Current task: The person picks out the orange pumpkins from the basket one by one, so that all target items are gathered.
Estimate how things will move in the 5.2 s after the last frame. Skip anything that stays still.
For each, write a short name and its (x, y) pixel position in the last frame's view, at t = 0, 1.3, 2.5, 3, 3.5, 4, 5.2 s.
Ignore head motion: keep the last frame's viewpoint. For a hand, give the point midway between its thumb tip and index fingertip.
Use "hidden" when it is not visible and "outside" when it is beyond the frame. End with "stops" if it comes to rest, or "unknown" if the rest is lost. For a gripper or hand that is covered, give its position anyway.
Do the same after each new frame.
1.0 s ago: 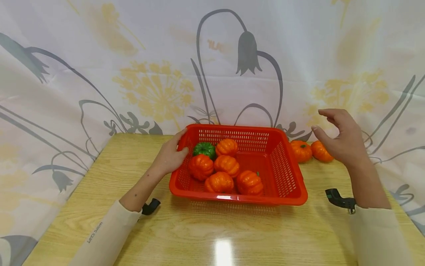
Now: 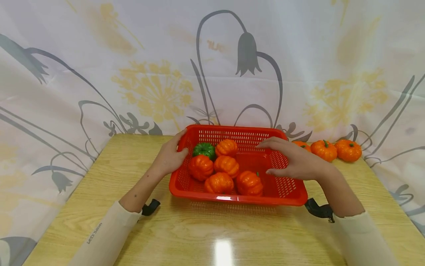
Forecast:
orange toy pumpkin: (249, 183) (249, 183) (253, 175) (256, 169) (256, 164) (261, 165) (309, 155)
right hand: (262, 160) (250, 185) (253, 176) (257, 168) (257, 163) (262, 164) (306, 156)

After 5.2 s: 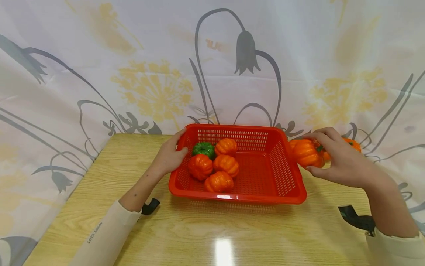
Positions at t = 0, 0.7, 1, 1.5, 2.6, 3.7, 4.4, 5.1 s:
orange toy pumpkin: (308, 154) (310, 163) (308, 167) stops
right hand: (305, 155) (307, 164) (306, 170) (302, 170) (303, 160) (264, 165) (237, 170) (219, 176)

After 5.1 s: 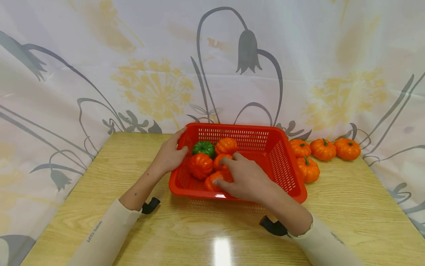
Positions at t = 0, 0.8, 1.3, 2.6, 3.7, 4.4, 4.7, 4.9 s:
orange toy pumpkin: (215, 181) (217, 180) (219, 178) (229, 176) (264, 161) (288, 159) (293, 158) (299, 158)
right hand: (219, 175) (217, 175) (218, 177) (228, 174) (260, 160) (283, 157) (288, 157) (294, 157)

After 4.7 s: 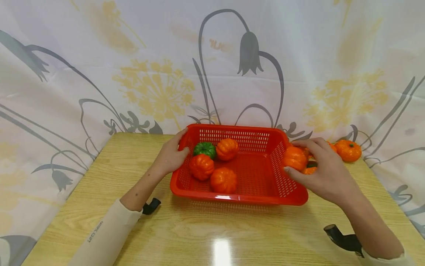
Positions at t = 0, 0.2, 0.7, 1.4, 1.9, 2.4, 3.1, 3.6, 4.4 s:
orange toy pumpkin: (295, 160) (301, 160) (313, 161) (332, 160) (335, 162) (333, 164) (330, 169) (329, 169) (334, 171)
right hand: (290, 158) (295, 158) (308, 159) (325, 156) (330, 159) (330, 164) (329, 170) (330, 170) (311, 159)

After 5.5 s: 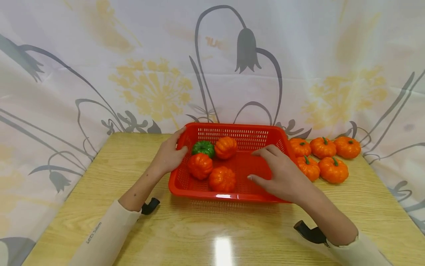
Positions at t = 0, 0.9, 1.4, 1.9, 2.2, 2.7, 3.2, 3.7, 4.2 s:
orange toy pumpkin: (222, 180) (222, 180) (220, 177) (222, 175) (225, 173) (234, 170) (247, 166) (266, 161) (291, 160)
right hand: (252, 167) (219, 170) (219, 177) (221, 174) (224, 173) (234, 169) (247, 166) (266, 161) (289, 160)

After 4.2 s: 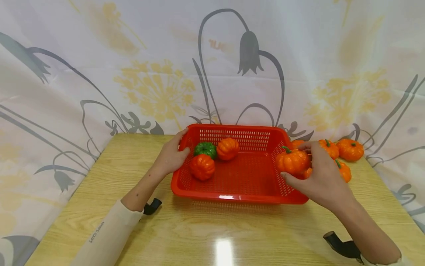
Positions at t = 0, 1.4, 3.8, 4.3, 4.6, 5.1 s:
orange toy pumpkin: (293, 162) (343, 147) hidden hidden (361, 172) hidden
right hand: (291, 161) (343, 146) unknown

